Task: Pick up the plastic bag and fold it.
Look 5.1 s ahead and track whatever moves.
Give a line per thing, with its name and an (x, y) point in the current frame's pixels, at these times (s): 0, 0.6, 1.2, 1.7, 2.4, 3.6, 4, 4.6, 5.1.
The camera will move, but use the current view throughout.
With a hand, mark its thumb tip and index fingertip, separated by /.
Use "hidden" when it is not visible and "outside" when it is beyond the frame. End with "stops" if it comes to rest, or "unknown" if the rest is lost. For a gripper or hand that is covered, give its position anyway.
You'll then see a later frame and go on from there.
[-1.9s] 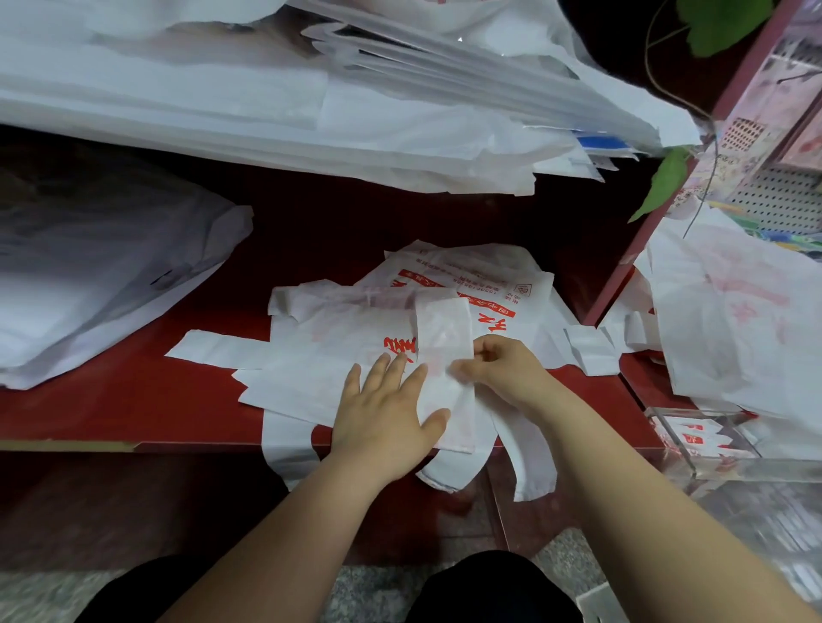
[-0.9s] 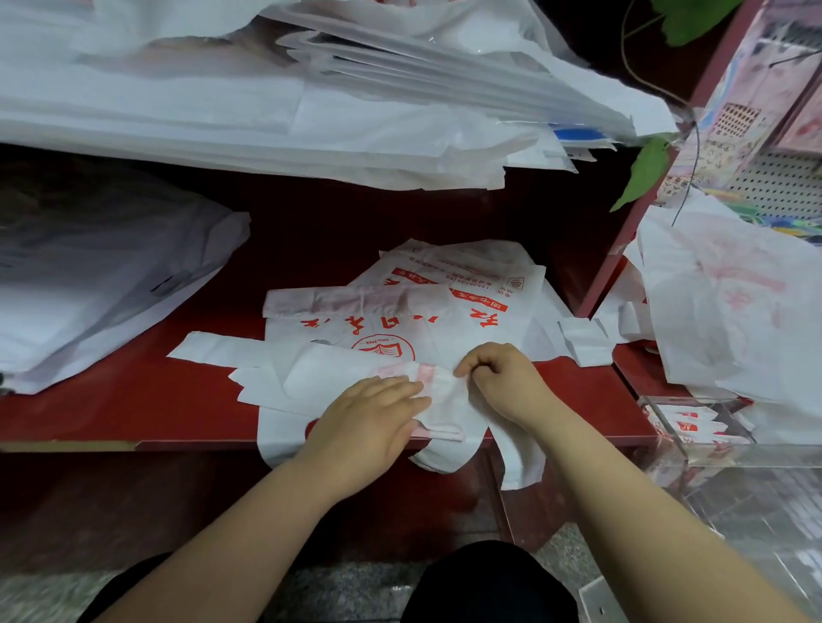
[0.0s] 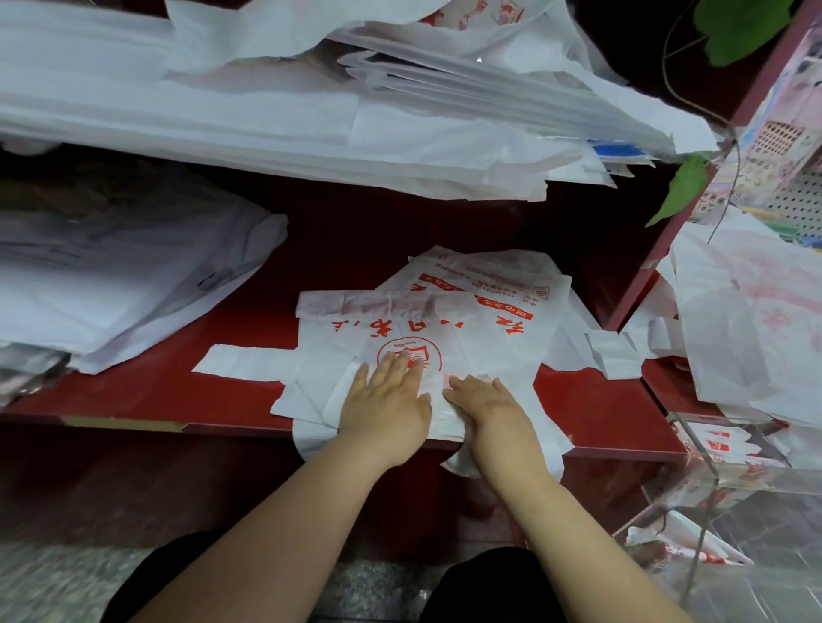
white plastic bag with red print: (340, 392) (342, 389) (387, 399) (376, 388) (407, 419) (421, 372) (423, 381) stops
left hand: (420, 379)/(415, 338) (272, 362)/(266, 336) (366, 390)/(362, 364) (378, 360)/(385, 347) (369, 453)/(400, 417) (389, 389)/(403, 359) (413, 418)/(411, 362) (406, 422)/(406, 354) (407, 420)/(403, 353)
right hand: (457, 417)/(440, 403) (458, 403)/(437, 386) (466, 410)/(457, 382) (480, 321)/(473, 284) (454, 400)/(422, 375) (455, 371)/(448, 371) (448, 378)/(453, 354) (435, 345)/(426, 324) (451, 332)/(452, 309)

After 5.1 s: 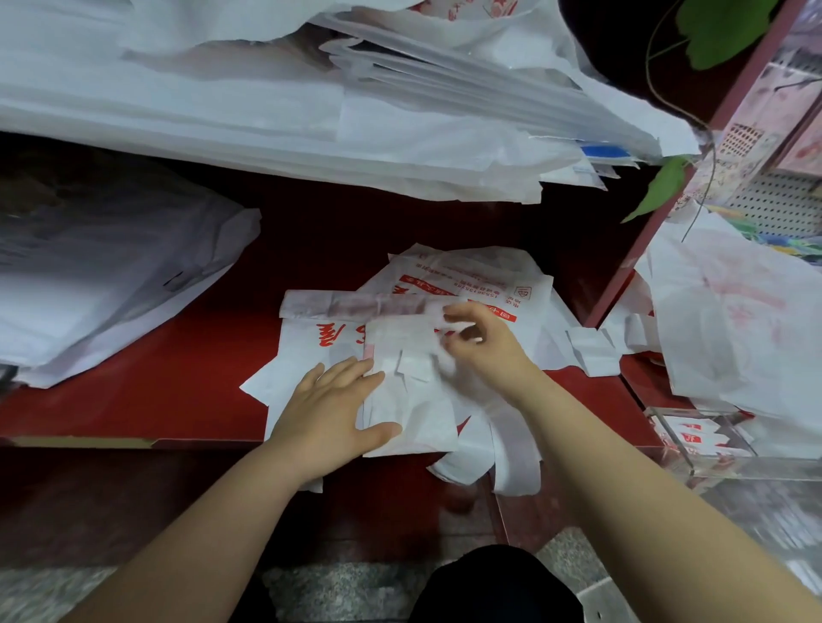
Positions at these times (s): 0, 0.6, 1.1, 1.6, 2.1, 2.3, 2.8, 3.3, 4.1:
white plastic bag with red print: (410, 387) (406, 387) (404, 388) (409, 384) (401, 401) (404, 391) (394, 382) (407, 394) (397, 392)
left hand: (397, 428)/(388, 356) (396, 428)/(387, 355) (397, 427)/(385, 345) (423, 442)/(404, 406) (380, 434)/(381, 430) (369, 405)/(372, 421) (370, 371)/(347, 348) (400, 379)/(404, 334) (419, 429)/(405, 347)
right hand: (437, 334)/(437, 309) (419, 336)/(410, 318) (424, 423)/(411, 374) (427, 435)/(411, 426) (436, 457)/(421, 432) (434, 408)/(442, 430) (431, 377)/(430, 389) (428, 373)/(431, 377) (412, 412)/(401, 394)

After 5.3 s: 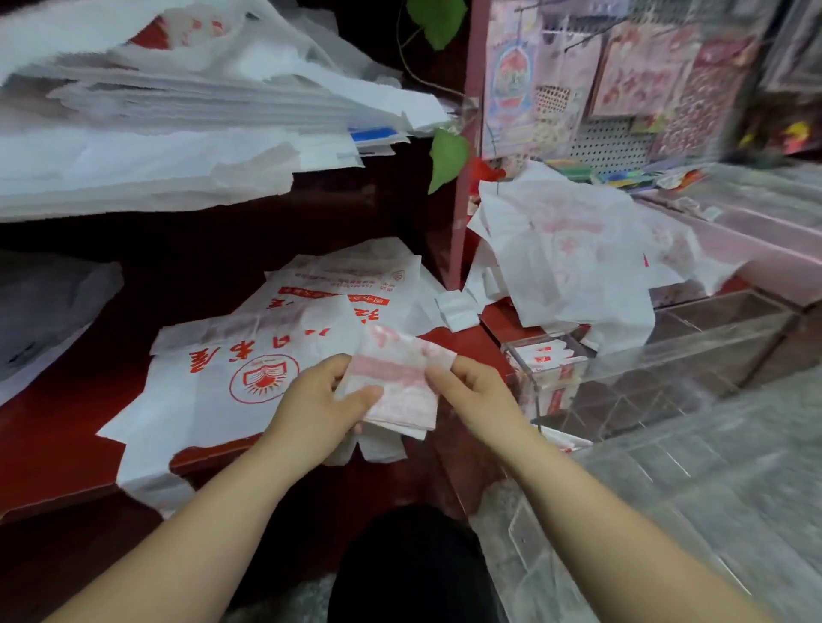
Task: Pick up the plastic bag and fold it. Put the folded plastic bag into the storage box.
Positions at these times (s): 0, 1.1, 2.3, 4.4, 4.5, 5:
white plastic bag with red print: (396, 379) (564, 465) (556, 453) hidden hidden hidden
white plastic bag with red print: (257, 372) (257, 372) (257, 372) (281, 327) (275, 336) (259, 353)
left hand: (377, 382)/(381, 377) (541, 411)/(548, 403) (556, 409)/(547, 340) (243, 415)/(260, 345) (245, 420)/(256, 362) (188, 367)/(194, 350)
right hand: (425, 367)/(414, 369) (566, 463)/(550, 439) (582, 403)/(565, 388) (350, 326)/(341, 326) (347, 343)/(344, 348) (343, 344)/(327, 340)

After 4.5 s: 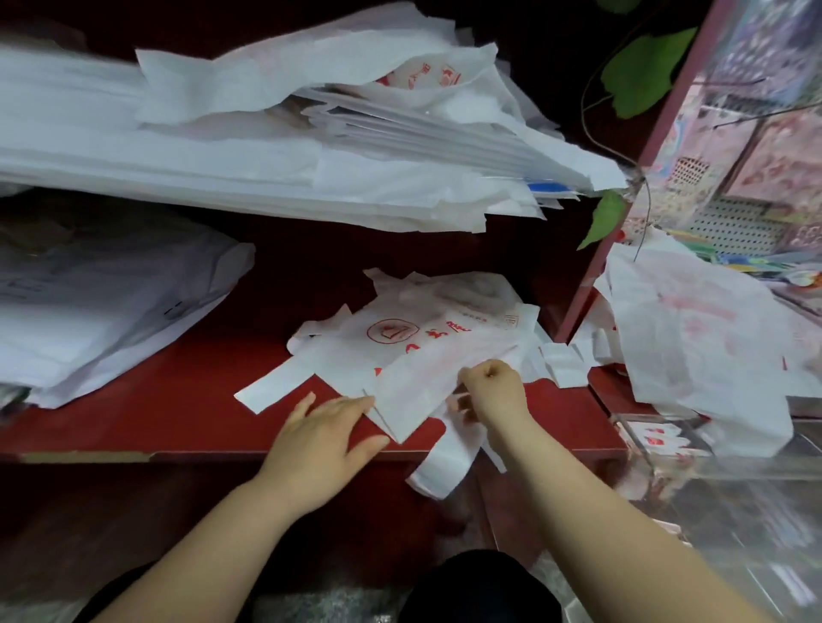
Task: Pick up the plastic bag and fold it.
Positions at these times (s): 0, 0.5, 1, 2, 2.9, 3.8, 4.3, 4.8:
white plastic bag with red print: (405, 353) (380, 363) (371, 363) (357, 372) (356, 378) (292, 386) (332, 401) (343, 385)
left hand: (392, 433)/(385, 373) (326, 363)/(328, 347) (332, 381)/(346, 353) (416, 407)/(398, 361) (363, 441)/(317, 449) (251, 448)/(258, 447) (427, 469)/(418, 477) (252, 439)/(246, 449)
right hand: (465, 375)/(465, 381) (460, 375)/(442, 366) (433, 377)/(426, 387) (419, 371)/(410, 350) (384, 407)/(390, 367) (381, 407)/(369, 392) (427, 450)/(422, 452) (435, 421)/(454, 448)

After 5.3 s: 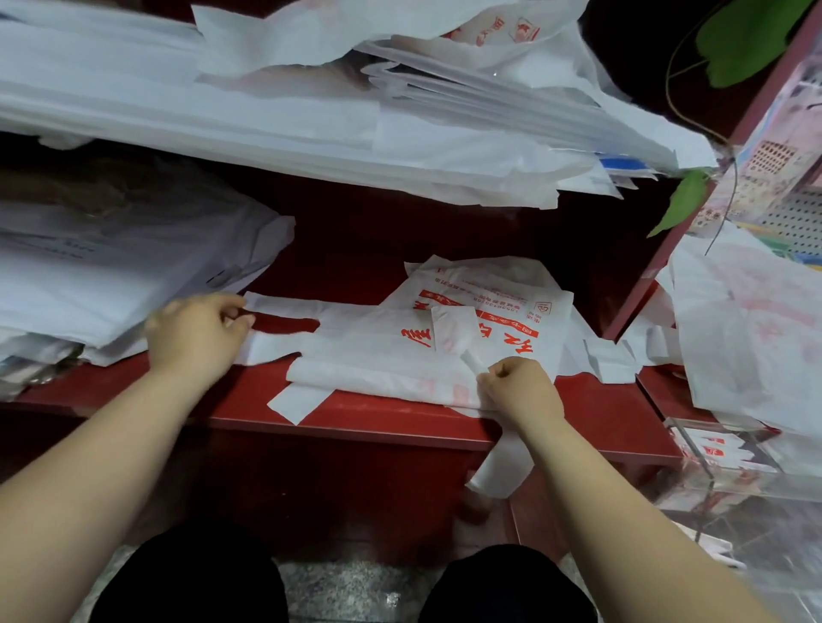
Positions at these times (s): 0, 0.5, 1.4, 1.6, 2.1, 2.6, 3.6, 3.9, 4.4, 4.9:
white plastic bag with red print: (379, 353) (379, 355) (372, 362) (374, 364) (365, 360) (360, 363) (380, 354) (380, 354) (371, 348) (361, 362)
left hand: (245, 313)/(242, 306) (453, 385)/(445, 347) unknown
right hand: (489, 373)/(486, 388) (485, 367)/(485, 361) (458, 384)/(446, 352) (463, 382)/(449, 358) (470, 369)/(462, 356) (457, 365)/(449, 371) (470, 350)/(464, 344) (470, 336)/(482, 338) (462, 343)/(473, 343) (475, 378)/(466, 376)

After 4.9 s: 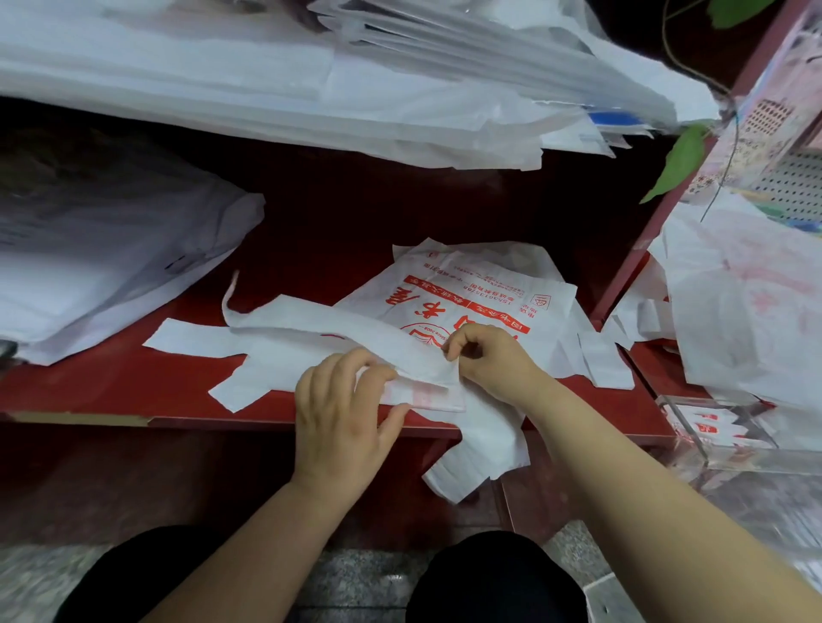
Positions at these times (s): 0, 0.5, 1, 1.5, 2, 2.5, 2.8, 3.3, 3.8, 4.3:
white plastic bag with red print: (334, 349) (320, 372) (313, 369) (304, 373) (341, 376) (352, 385) (367, 393) (380, 381) (393, 396) (398, 356)
left hand: (402, 406)/(390, 367) (408, 400)/(411, 398) (403, 398)/(418, 393) (360, 364)/(339, 322) (312, 375)/(302, 325) (325, 361)/(303, 346) (355, 375)/(358, 339) (327, 390)/(386, 364) (347, 450)/(377, 449) (345, 347)/(359, 348)
right hand: (459, 362)/(448, 361) (489, 358)/(458, 368) (437, 369)/(424, 340) (438, 370)/(423, 337) (444, 382)/(434, 337) (456, 359)/(469, 349) (437, 273)/(422, 262) (391, 300)/(378, 277) (426, 471)/(406, 428) (435, 358)/(442, 374)

